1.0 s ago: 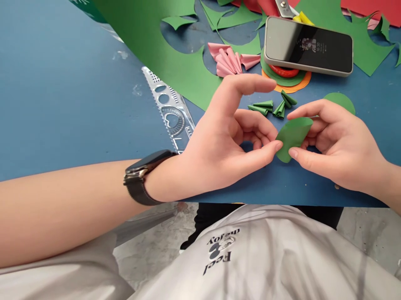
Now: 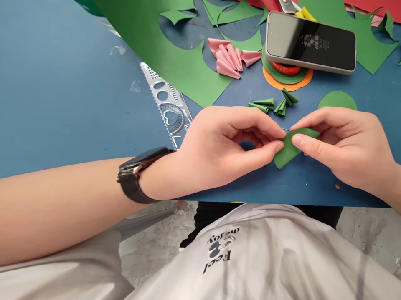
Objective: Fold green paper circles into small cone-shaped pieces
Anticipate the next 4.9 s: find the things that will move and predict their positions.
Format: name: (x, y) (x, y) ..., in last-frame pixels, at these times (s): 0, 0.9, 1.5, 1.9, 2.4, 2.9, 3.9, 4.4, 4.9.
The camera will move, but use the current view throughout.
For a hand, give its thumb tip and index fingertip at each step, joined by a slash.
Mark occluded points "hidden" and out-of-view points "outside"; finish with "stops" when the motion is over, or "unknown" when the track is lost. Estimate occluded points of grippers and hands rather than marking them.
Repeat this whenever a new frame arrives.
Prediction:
folded green paper circle: (291, 145) (291, 131) (291, 134) (291, 136) (291, 137) (285, 155) (282, 151) (283, 148) (283, 144)
left hand: (285, 148)/(284, 143) (292, 146)/(279, 116) (297, 151)/(281, 119) (298, 152)/(285, 121) (286, 145)/(282, 121) (281, 159)/(281, 140) (275, 143)/(283, 142) (276, 156)/(277, 156) (270, 160)/(278, 157)
right hand: (289, 141)/(292, 137) (286, 158)/(287, 114) (286, 150)/(295, 104) (285, 153)/(294, 105) (287, 156)/(290, 108) (288, 143)/(290, 113) (290, 137)/(286, 140) (293, 135)/(291, 148) (292, 160)/(292, 170)

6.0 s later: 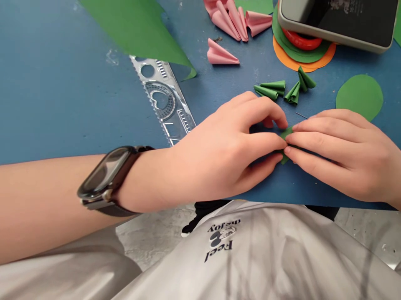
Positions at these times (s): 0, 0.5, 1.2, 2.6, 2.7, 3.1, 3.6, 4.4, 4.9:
folded green paper circle: (286, 138) (287, 144) (304, 155) (293, 156) (293, 156) (293, 145) (290, 144) (283, 142) (283, 143)
left hand: (278, 150)/(279, 152) (280, 156)/(296, 146) (291, 166)/(297, 160) (304, 150)/(299, 151) (303, 147)/(301, 134) (299, 156)/(311, 135) (300, 154)/(310, 144) (301, 156)/(300, 138) (298, 155)/(301, 143)
right hand: (302, 158)/(288, 162) (300, 152)/(288, 151) (303, 152)/(299, 160) (301, 148)/(304, 143) (302, 146)/(303, 136) (308, 142)/(315, 142) (304, 144)/(312, 149) (299, 142)/(306, 151) (304, 141)/(308, 152)

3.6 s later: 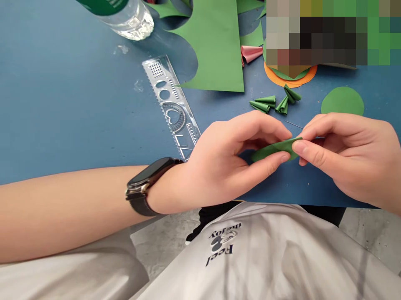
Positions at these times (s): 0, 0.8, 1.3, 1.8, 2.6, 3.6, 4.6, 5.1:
folded green paper circle: (278, 148) (273, 148) (273, 148) (275, 148) (274, 140) (291, 138) (284, 142) (283, 138)
left hand: (287, 157)/(293, 148) (290, 158)/(287, 143) (287, 158)/(288, 148) (290, 162)/(290, 144) (281, 156)/(280, 126) (286, 153)/(281, 134) (271, 140)/(278, 131) (269, 139)/(272, 137)
right hand: (290, 148)/(297, 152) (287, 147)/(293, 154) (290, 146)/(293, 155) (292, 150)/(297, 151) (296, 153)/(307, 163) (293, 152)/(301, 118) (295, 163)/(285, 165) (294, 160)/(286, 160)

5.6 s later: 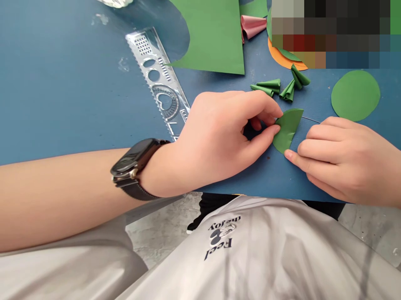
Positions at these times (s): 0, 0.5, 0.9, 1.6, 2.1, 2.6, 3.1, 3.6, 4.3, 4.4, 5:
folded green paper circle: (287, 129) (287, 127) (284, 128) (283, 128) (282, 127) (286, 123) (286, 128) (287, 132) (287, 123) stops
left hand: (270, 126)/(275, 123) (280, 152)/(277, 150) (278, 165)/(272, 159) (281, 165)/(270, 165) (288, 186)/(269, 167) (291, 194)/(274, 165) (290, 189)/(278, 164) (296, 192)/(275, 175) (282, 119)/(282, 108) (279, 118)/(281, 109) (288, 121)/(283, 114)
right hand: (298, 162)/(302, 169) (302, 159)/(293, 164) (305, 148)/(291, 151) (304, 138)/(293, 127) (308, 128)/(299, 116) (305, 134)/(299, 110) (299, 139)/(284, 119) (306, 119)/(288, 124) (303, 115)/(304, 113) (304, 113)/(307, 115) (309, 111)/(299, 108)

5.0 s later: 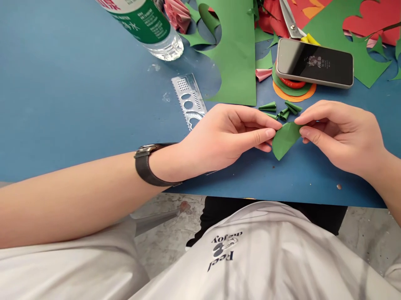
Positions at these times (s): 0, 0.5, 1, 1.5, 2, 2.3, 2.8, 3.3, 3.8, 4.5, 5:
folded green paper circle: (286, 139) (284, 145) (288, 141) (287, 131) (289, 134) (286, 137) (285, 134) (282, 131) (283, 136) (286, 138) (287, 136)
left hand: (287, 138)/(284, 133) (284, 143)/(282, 129) (280, 155)/(286, 139) (278, 152)/(288, 124) (270, 148)/(280, 156) (273, 151)/(283, 151) (277, 139)/(285, 130) (274, 131)/(281, 131) (275, 133)/(279, 137) (278, 163)/(289, 146) (276, 163)/(286, 145)
right hand: (302, 130)/(295, 128) (295, 143)/(295, 143) (294, 140)/(293, 136) (298, 133)/(303, 134) (307, 133)/(298, 143) (298, 143)/(294, 151) (298, 139)/(292, 139) (301, 131)/(285, 137) (303, 139)/(294, 149) (303, 140)/(296, 150) (304, 142)/(297, 153)

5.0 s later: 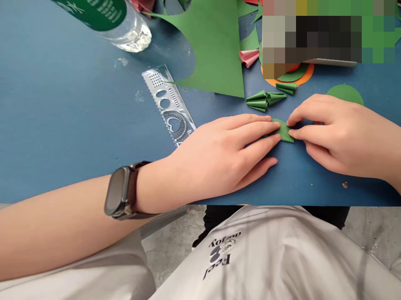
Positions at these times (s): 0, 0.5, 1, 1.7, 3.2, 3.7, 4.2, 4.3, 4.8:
right hand: (303, 137)/(297, 149) (302, 137)/(295, 149) (303, 136)/(295, 148) (305, 136)/(295, 147) (312, 136)/(292, 148) (311, 137)/(296, 149) (310, 138)/(298, 149) (310, 142)/(299, 151) (315, 145)/(303, 155)

